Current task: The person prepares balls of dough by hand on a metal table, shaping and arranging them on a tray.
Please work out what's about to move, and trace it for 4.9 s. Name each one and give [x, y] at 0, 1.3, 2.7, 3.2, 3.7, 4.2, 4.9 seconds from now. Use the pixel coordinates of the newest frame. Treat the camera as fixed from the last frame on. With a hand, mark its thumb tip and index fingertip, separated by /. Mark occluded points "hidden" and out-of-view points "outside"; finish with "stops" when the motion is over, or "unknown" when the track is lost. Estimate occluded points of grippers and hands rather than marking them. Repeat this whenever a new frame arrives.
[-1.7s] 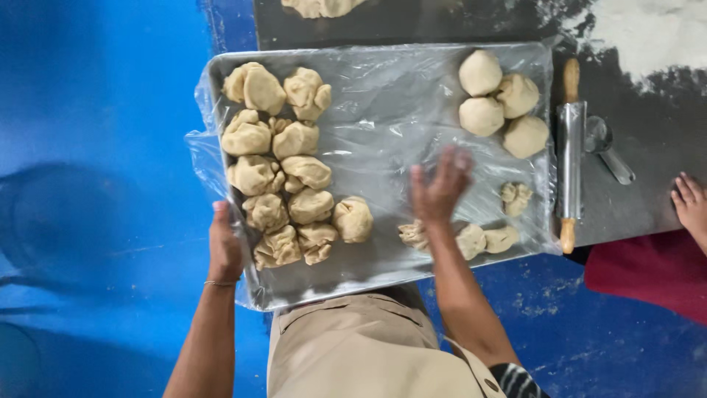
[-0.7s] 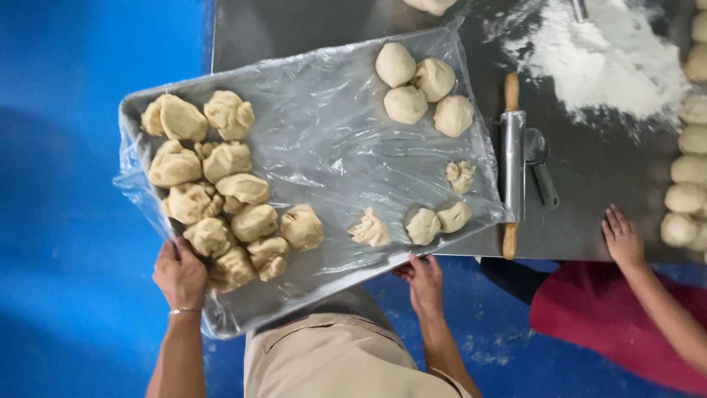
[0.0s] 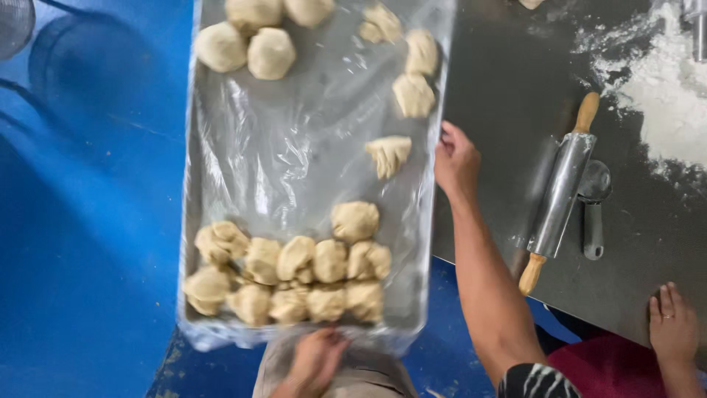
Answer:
plastic-lined metal tray: [313, 138] [314, 91] [335, 59] stops
small knobbly dough piece: [380, 24] [380, 24] outside [413, 178] [462, 174] [402, 61] hidden
ridged dough piece: [388, 155] [388, 155] outside outside outside outside [346, 155]
round dough lump: [355, 221] [355, 221] [355, 221] [355, 221] [409, 110] [326, 37] outside
left hand: [330, 327]/[333, 323] [297, 230]/[299, 224] outside [415, 81]/[433, 15] [409, 107]/[399, 81] [341, 63]/[337, 32] [316, 181]/[294, 163]
right hand: [439, 140]/[444, 120] [482, 133]/[497, 133] outside [432, 112]/[428, 114] [494, 99]/[478, 114] [379, 14]/outside [346, 195]/[342, 192]

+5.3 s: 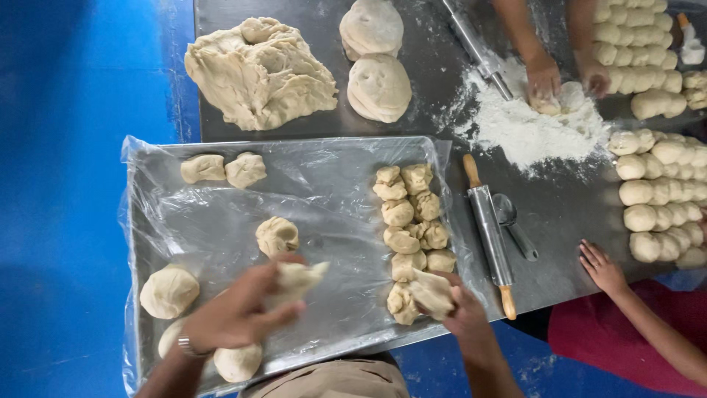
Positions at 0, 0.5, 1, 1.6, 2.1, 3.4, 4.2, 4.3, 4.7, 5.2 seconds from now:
ridged dough piece: [431, 293] [367, 293] [413, 324] [354, 271] [374, 287] [365, 313] [382, 273] [381, 263] [338, 295] hidden
round dough lump: [277, 237] [277, 237] [277, 237] [277, 237] hidden [285, 267] [319, 276] [324, 277] [334, 316] [335, 296]
thin dough scrap: hidden hidden hidden hidden [312, 260] [282, 216] stops
left hand: [299, 304]/[310, 271] [371, 318]/[352, 288] [340, 303]/[326, 300] [352, 278]/[352, 264] [313, 271]/[315, 261] [297, 271]/[280, 251] [328, 276]/[325, 253] [331, 277]/[332, 251] [344, 296]/[349, 259] [337, 295]/[348, 261]
right hand: [458, 285]/[431, 276] [350, 312]/[351, 273] [402, 341]/[407, 322] [349, 258]/[345, 243] [364, 297]/[365, 281] [376, 287]/[363, 281] [401, 271]/[396, 245] [395, 272]/[403, 237] [355, 327]/[355, 289] [359, 292]/[363, 257]

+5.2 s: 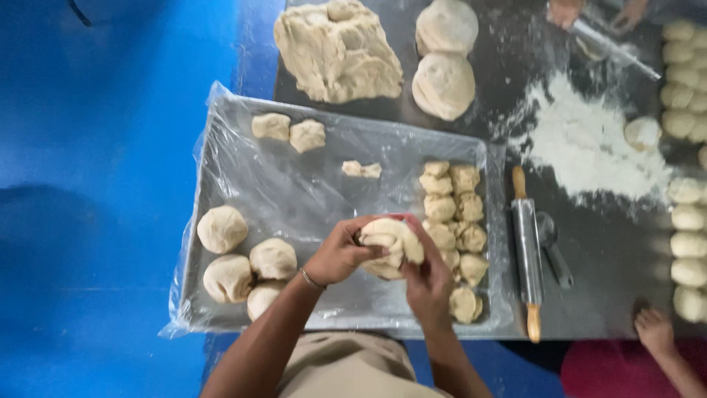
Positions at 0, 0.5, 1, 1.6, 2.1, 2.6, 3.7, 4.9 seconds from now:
round dough lump: [390, 245] [374, 250] [365, 249] [391, 261] [406, 261] [398, 262] [382, 290] [297, 257]
left hand: [382, 256]/[397, 228] [387, 300]/[380, 214] [374, 288]/[355, 227] [406, 281]/[393, 233] [418, 245]/[427, 226] [397, 241]/[400, 216] [380, 255]/[366, 257] [275, 245]/[286, 229]
right hand: [401, 259]/[413, 226] [382, 277]/[389, 234] [384, 262]/[374, 237] [403, 275]/[405, 266] [430, 276]/[393, 227] [378, 289]/[401, 249] [370, 302]/[374, 283] [294, 281]/[310, 246]

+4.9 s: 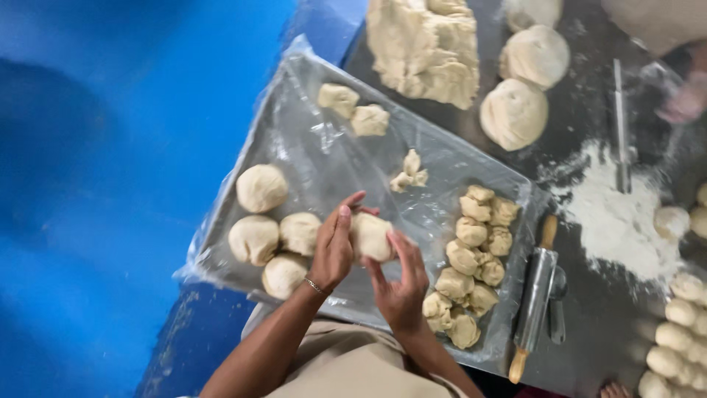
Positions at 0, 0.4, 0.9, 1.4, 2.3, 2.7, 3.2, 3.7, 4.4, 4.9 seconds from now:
round dough lump: [372, 237] [292, 198] [317, 189] [362, 173] stops
small pale dough lump: [370, 121] [370, 121] [370, 121] [370, 121] [401, 233] [376, 294] [446, 294] [445, 307] [481, 312] hidden
creased dough lump: [476, 203] [476, 203] [476, 203] [462, 204] [423, 213] [423, 213] [423, 213] [423, 243] [488, 284] [491, 326]
small dough scrap: hidden hidden hidden hidden hidden hidden [439, 121] [472, 133] stops
left hand: [348, 214]/[361, 201] [287, 169]/[306, 156] [321, 203]/[319, 182] [395, 185]/[402, 163] [405, 246]/[406, 229] [381, 281]/[375, 274] [397, 172]/[412, 155] [419, 257]/[429, 232] [505, 293]/[498, 284] [488, 343]/[497, 325]
right hand: [364, 260]/[391, 231] [303, 230]/[323, 179] [480, 279]/[482, 274] [449, 216]/[479, 195] [383, 262]/[404, 193] [370, 320]/[364, 319] [465, 298]/[454, 277] [463, 294]/[446, 295] [482, 305]/[482, 294] [492, 332]/[489, 329]

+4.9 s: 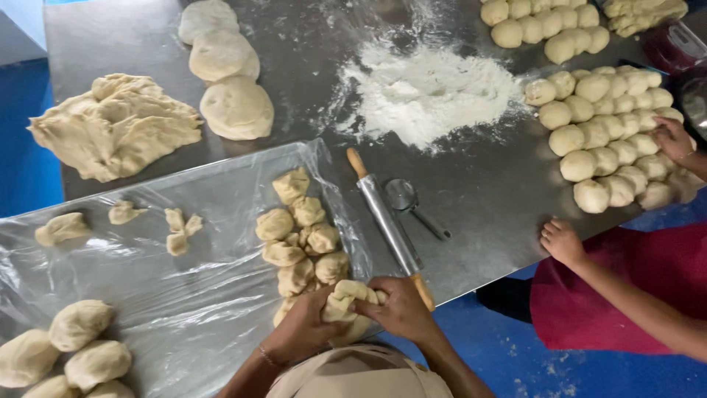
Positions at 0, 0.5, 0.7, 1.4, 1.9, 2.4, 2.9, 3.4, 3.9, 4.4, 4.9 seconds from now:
creased dough lump: [351, 301] [344, 309] [332, 282] [357, 248] [371, 261] [350, 251] [342, 264] [334, 254] [340, 237] [305, 247] [141, 311]
left hand: [344, 323]/[350, 297] [338, 317]/[347, 302] [321, 292]/[330, 277] [351, 254]/[357, 237] [367, 282]/[374, 241] [350, 258]/[345, 233] [356, 248]/[345, 232] [349, 230]/[345, 212] [327, 220]/[323, 194] [282, 227]/[290, 212] [25, 321]/[59, 274]
right hand: [353, 306]/[364, 299] [361, 320]/[362, 302] [413, 270]/[400, 263] [360, 266]/[369, 225] [369, 272]/[361, 241] [344, 285]/[357, 225] [380, 282]/[378, 238] [381, 259]/[371, 220] [354, 268]/[369, 210] [305, 281]/[314, 235] [39, 368]/[41, 300]

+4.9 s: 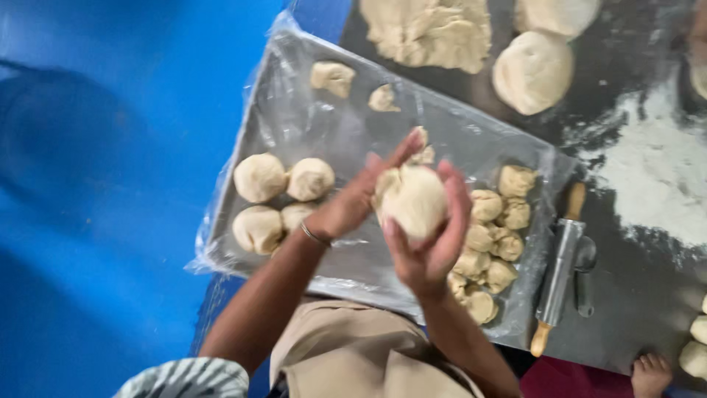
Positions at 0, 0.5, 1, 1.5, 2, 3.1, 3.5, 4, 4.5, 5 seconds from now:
creased dough lump: [412, 201] [274, 143] [258, 145] stops
thin dough scrap: [422, 149] [422, 149] [419, 161] [465, 247] [544, 312] [511, 254] hidden hidden hidden hidden
rough yellowish dough lump: [485, 206] [485, 206] [485, 206] [485, 206] [494, 215] [453, 230] [341, 173] [299, 154] [340, 162] [378, 256]
small torn dough piece: hidden hidden hidden hidden hidden hidden hidden [421, 47] [399, 165] [393, 236]
left hand: [387, 161]/[419, 134] [258, 153]/[261, 97] [370, 102]/[384, 77] [455, 253]/[485, 224] [500, 230]/[495, 204] [454, 242]/[466, 223] [341, 179]/[345, 159] [305, 171]/[302, 146] [321, 154]/[343, 142] [376, 259]/[399, 231]
right hand: [388, 220]/[453, 181] [308, 146]/[311, 128] [414, 163]/[423, 149] [485, 233]/[468, 229] [565, 300]/[538, 279] [518, 274]/[541, 248] [390, 176]/[400, 154] [418, 49]/[424, 46] [405, 192]/[406, 175] [386, 265]/[397, 203]

